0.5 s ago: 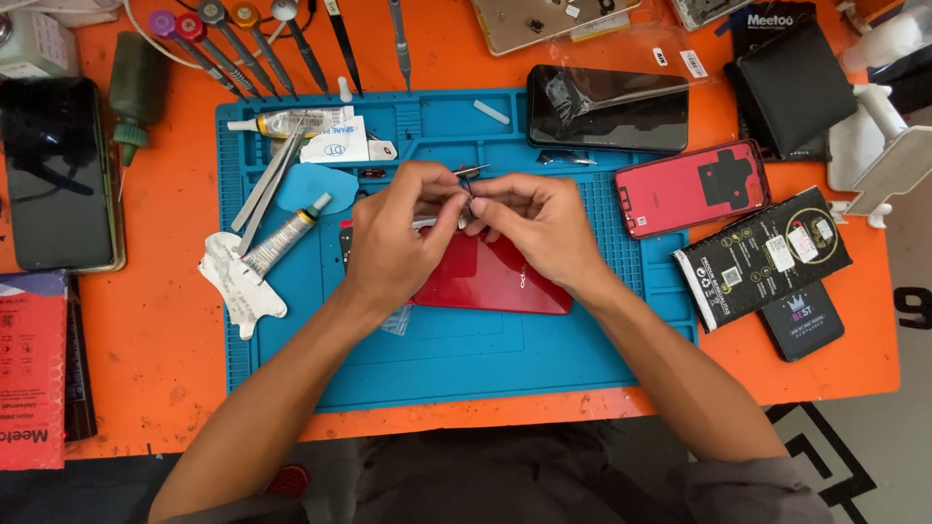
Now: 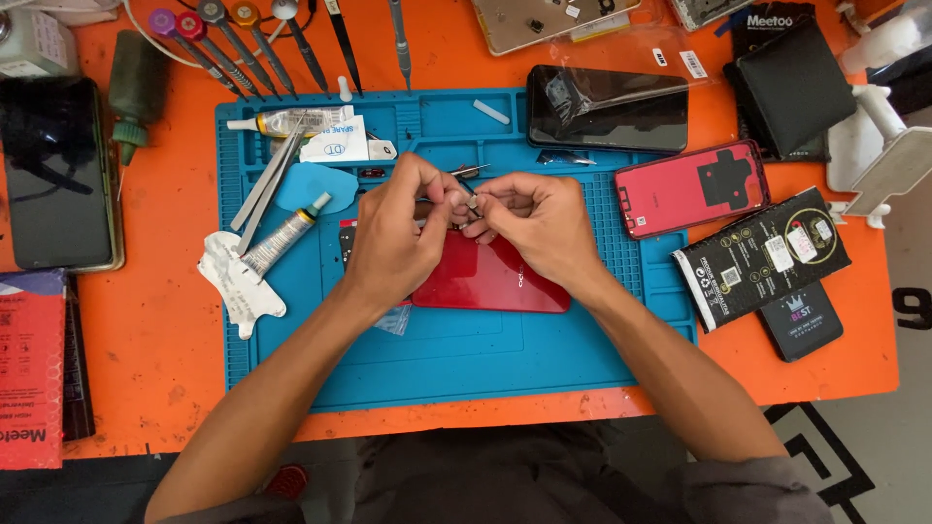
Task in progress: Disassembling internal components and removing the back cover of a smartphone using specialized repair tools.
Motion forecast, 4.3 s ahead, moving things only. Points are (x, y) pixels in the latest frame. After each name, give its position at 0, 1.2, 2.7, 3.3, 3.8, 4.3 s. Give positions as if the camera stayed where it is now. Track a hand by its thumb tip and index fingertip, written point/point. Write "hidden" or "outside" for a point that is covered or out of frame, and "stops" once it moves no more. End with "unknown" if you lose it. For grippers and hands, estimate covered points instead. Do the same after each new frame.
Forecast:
small black SIM card tray: (473, 205) (481, 193) (522, 190) stops
left hand: (454, 196)/(443, 199) (424, 155)/(435, 156) (392, 145)/(403, 133) (393, 149)/(409, 128) (399, 132)/(406, 122) (400, 157)/(419, 149)
right hand: (481, 204)/(468, 196) (494, 196)/(484, 192) (538, 188)/(532, 184) (536, 189)/(530, 187) (534, 186)/(523, 175) (534, 184)/(525, 179)

